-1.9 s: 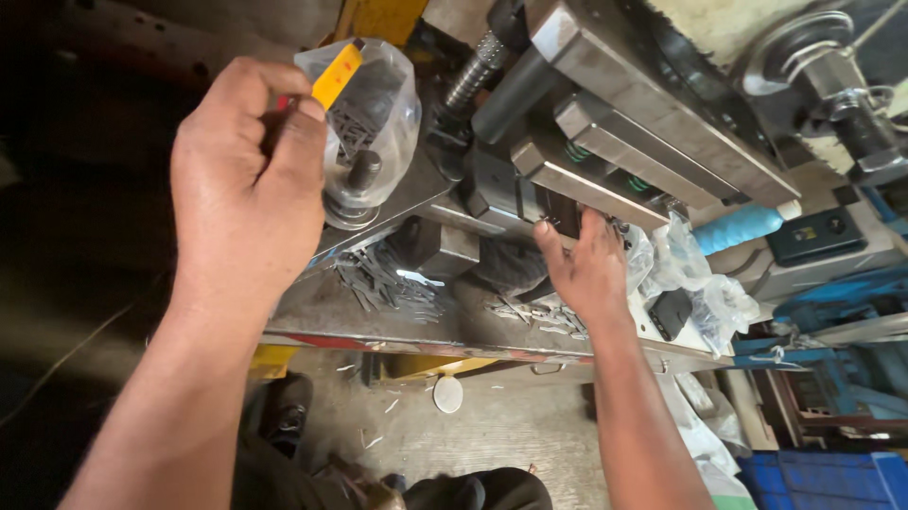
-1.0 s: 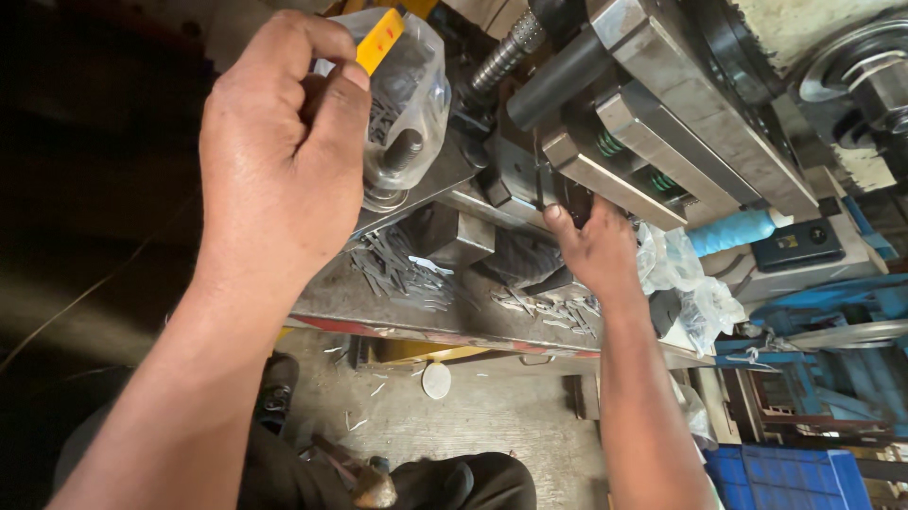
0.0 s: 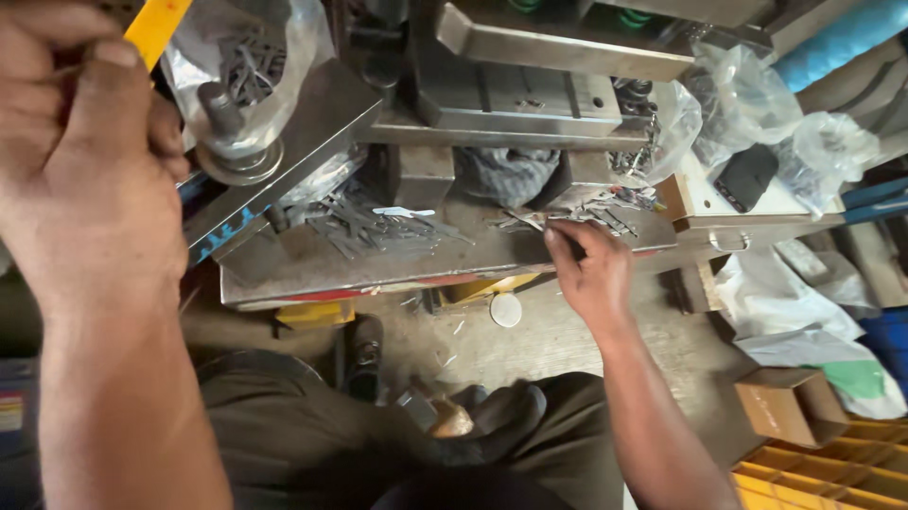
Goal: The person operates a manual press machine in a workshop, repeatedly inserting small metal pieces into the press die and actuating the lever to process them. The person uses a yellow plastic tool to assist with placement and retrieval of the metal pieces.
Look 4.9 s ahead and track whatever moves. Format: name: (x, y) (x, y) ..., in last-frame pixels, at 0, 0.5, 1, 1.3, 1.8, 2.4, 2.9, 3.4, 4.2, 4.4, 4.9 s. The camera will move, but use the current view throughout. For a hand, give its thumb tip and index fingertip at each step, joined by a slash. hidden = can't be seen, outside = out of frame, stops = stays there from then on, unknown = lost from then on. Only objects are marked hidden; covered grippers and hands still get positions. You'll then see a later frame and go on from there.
yellow plastic tool: (157, 24) (167, 14) outside outside outside outside outside outside outside outside outside
small flat metal strip: (528, 220) hidden hidden hidden (507, 51) (510, 60) (513, 57) (515, 62) (516, 58) (511, 65) (498, 62)
left hand: (123, 64)/(120, 54) (123, 58)/(116, 54) (150, 48)/(154, 51) (133, 32)/(131, 24) (97, 18)/(83, 12) (72, 16)/(60, 9) (68, 23)/(54, 17) (89, 40)/(79, 33) (2, 9)/outside (31, 19)/(31, 14) (24, 3)/outside
right hand: (550, 233)/(552, 222) (538, 227)/(545, 222) (596, 158)/(599, 141) (518, 114)/(551, 46) (529, 81)/(555, 20) (538, 92)/(567, 28) (544, 91)/(576, 28) (526, 117)/(579, 26) (551, 93)/(593, 28) (551, 98)/(594, 36) (565, 90)/(599, 32)

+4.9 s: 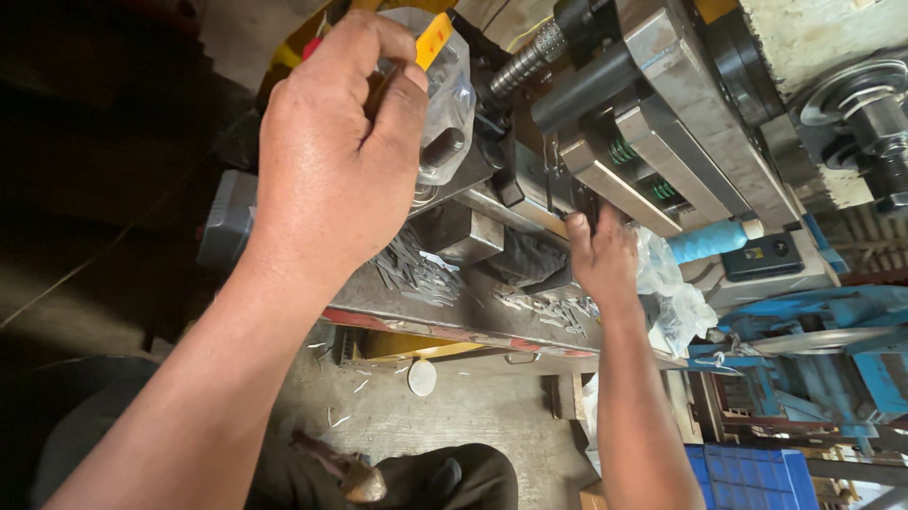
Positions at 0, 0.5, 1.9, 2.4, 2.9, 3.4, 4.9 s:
yellow plastic tool: (431, 41) (430, 55) (435, 60) (446, 65) (459, 59) (457, 54) (361, 17)
left hand: (417, 66)/(410, 59) (400, 80)/(400, 84) (421, 108)/(410, 91) (415, 102)/(416, 93) (430, 89)/(429, 91) (432, 88)/(430, 82) (373, 68)/(362, 38)
right hand: (576, 218)/(604, 189) (564, 239)/(603, 198) (589, 257)/(625, 233) (586, 263)/(640, 226) (576, 232)/(607, 202) (567, 218)/(607, 193) unknown

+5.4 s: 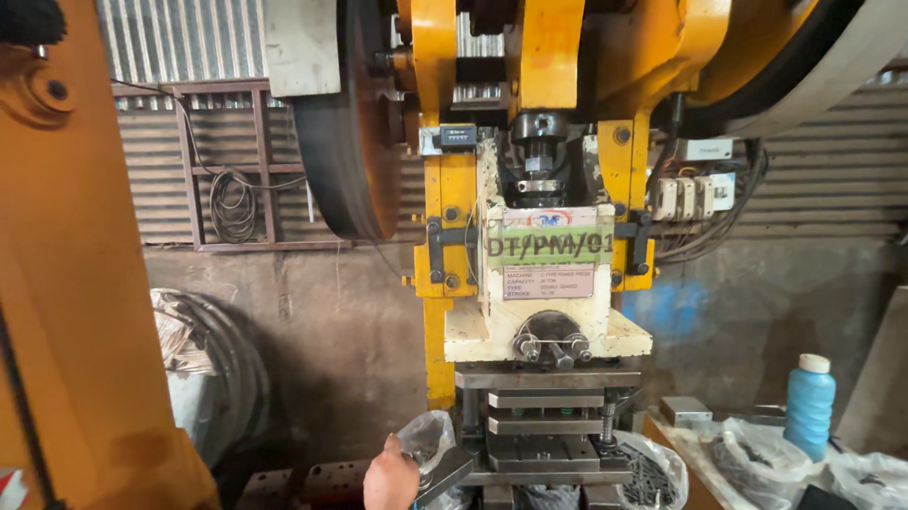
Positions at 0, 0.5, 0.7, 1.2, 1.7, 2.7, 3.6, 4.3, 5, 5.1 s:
yellow plastic tool: (390, 442) (387, 447) (388, 450) (383, 445) (443, 498) (518, 460) (534, 477) (383, 430) (394, 430) (393, 429)
left hand: (404, 444)/(398, 429) (387, 470)/(383, 462) (386, 470)/(386, 460) (382, 468)/(381, 457) outside (507, 471)/(509, 464) (514, 496)/(516, 491) (373, 454)/(374, 450) (383, 456)/(384, 453) (383, 455)/(385, 452)

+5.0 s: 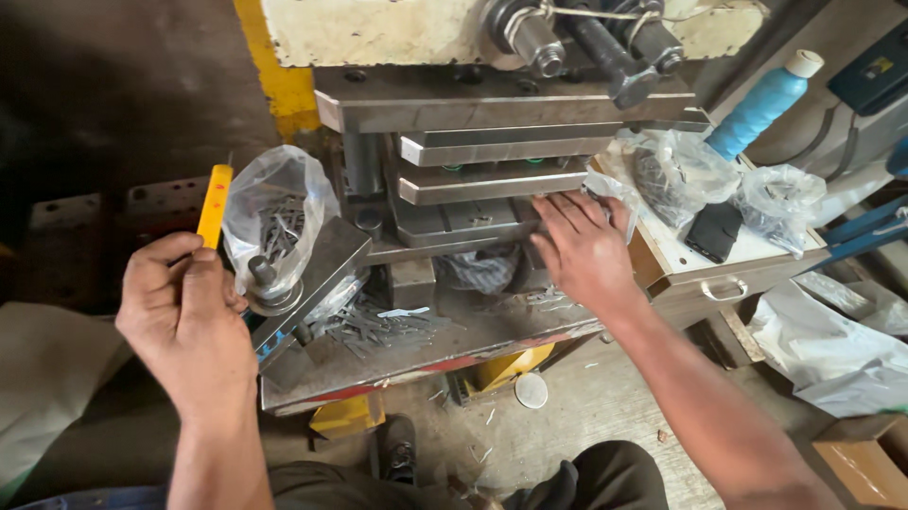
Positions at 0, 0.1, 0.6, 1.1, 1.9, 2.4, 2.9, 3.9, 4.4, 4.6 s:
left hand: (206, 256)/(207, 253) (205, 256)/(208, 253) (200, 262)/(195, 252) (207, 253)/(209, 252) (221, 249)/(225, 248) (225, 246)/(227, 247) (227, 244)/(226, 245) (216, 237)/(212, 236) (219, 240)/(226, 299) (213, 240)/(229, 301)
right hand: (534, 239)/(538, 202) (551, 231)/(545, 210) (636, 214)/(647, 197) (529, 258)/(538, 213) (540, 221)/(539, 211) (543, 231)/(535, 212) (544, 228)/(545, 204) (505, 209)/(531, 165) (490, 200)/(507, 171) (493, 230)/(503, 190)

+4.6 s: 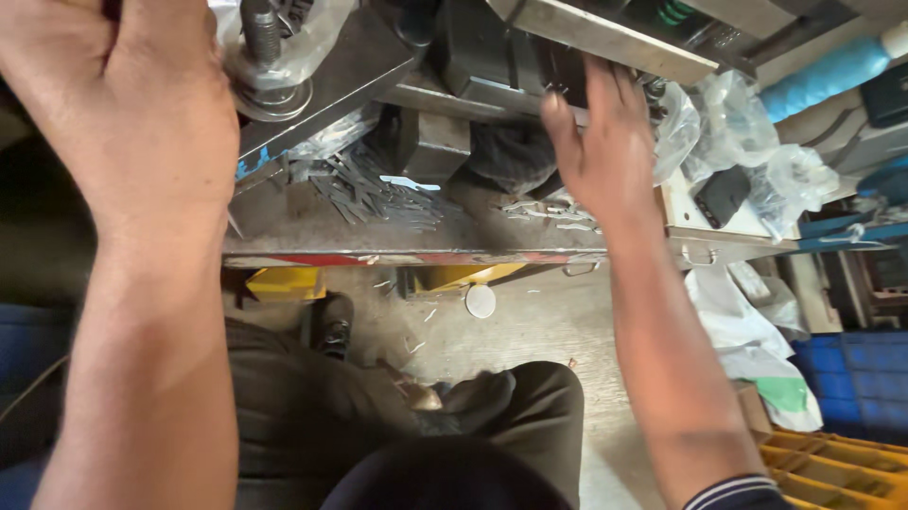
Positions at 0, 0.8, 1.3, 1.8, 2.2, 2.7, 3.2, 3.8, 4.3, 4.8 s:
small flat metal strip: hidden hidden hidden (581, 157) (523, 63) (535, 48) (532, 43) (536, 43) (537, 50) (536, 57)
left hand: outside/(188, 70) outside outside outside outside outside outside outside outside outside
right hand: (554, 107)/(587, 56) (475, 255)/(499, 213) (486, 264)/(492, 245) (571, 193)/(586, 162) (534, 93)/(583, 20) (549, 83)/(588, 16) (544, 77)/(590, 13) (555, 72)/(587, 21) (553, 79)/(599, 22) (532, 108)/(598, 30)

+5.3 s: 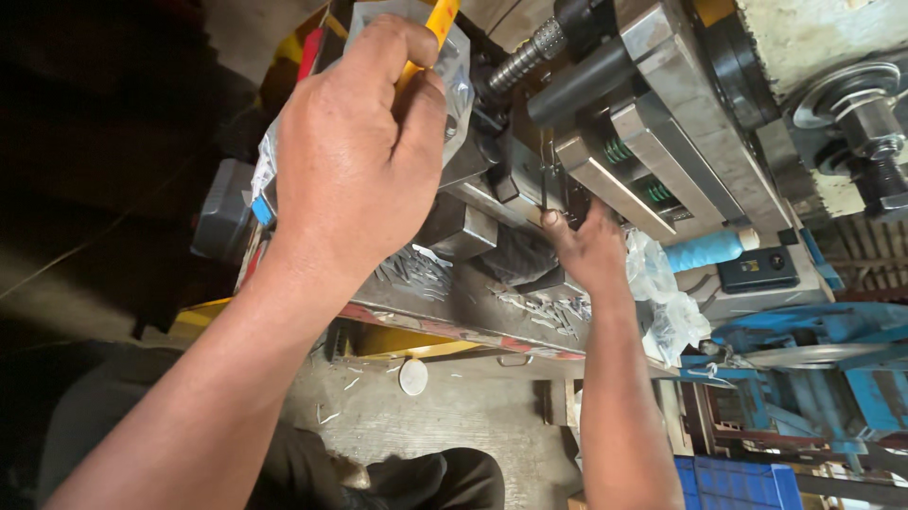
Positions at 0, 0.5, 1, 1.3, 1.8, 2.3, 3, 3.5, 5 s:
yellow plastic tool: (438, 24) (440, 21) (445, 52) (485, 228) (491, 180) (467, 191) (489, 187) (487, 183) outside
small flat metal strip: (543, 187) (541, 188) hidden hidden hidden hidden hidden hidden (513, 166)
left hand: (430, 78)/(427, 61) (427, 78)/(425, 64) (399, 124)/(401, 111) (440, 263)/(446, 252) (470, 182)/(476, 179) (436, 222)/(446, 213) (466, 192)/(473, 187) (464, 183)/(471, 179) (347, 52)/(353, 45)
right hand: (544, 216)/(598, 181) (543, 238)/(599, 196) (504, 228)/(543, 173) (501, 230)/(530, 165) (502, 232)/(537, 160) (499, 234)/(514, 168) (504, 233)/(545, 164) (502, 230)/(550, 160) (534, 187)/(544, 171)

